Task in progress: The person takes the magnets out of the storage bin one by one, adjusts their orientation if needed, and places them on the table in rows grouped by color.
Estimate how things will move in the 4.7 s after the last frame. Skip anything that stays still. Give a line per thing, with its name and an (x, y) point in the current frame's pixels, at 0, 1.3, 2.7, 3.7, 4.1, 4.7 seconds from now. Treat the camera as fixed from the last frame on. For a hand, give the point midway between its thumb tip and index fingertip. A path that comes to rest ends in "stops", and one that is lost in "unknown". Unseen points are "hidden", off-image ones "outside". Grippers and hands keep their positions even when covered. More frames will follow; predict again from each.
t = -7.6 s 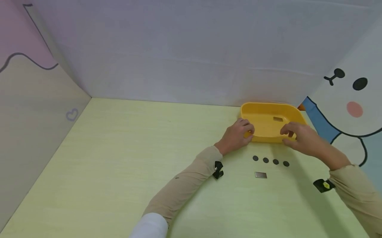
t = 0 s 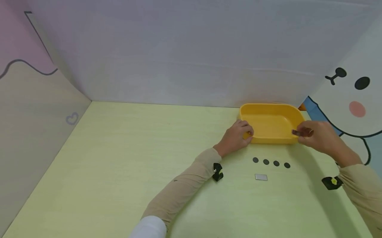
silver rectangular magnet: (297, 133) (302, 158) (288, 177) (282, 178) stops
right hand: (297, 136) (304, 163) (288, 180) (285, 181) stops

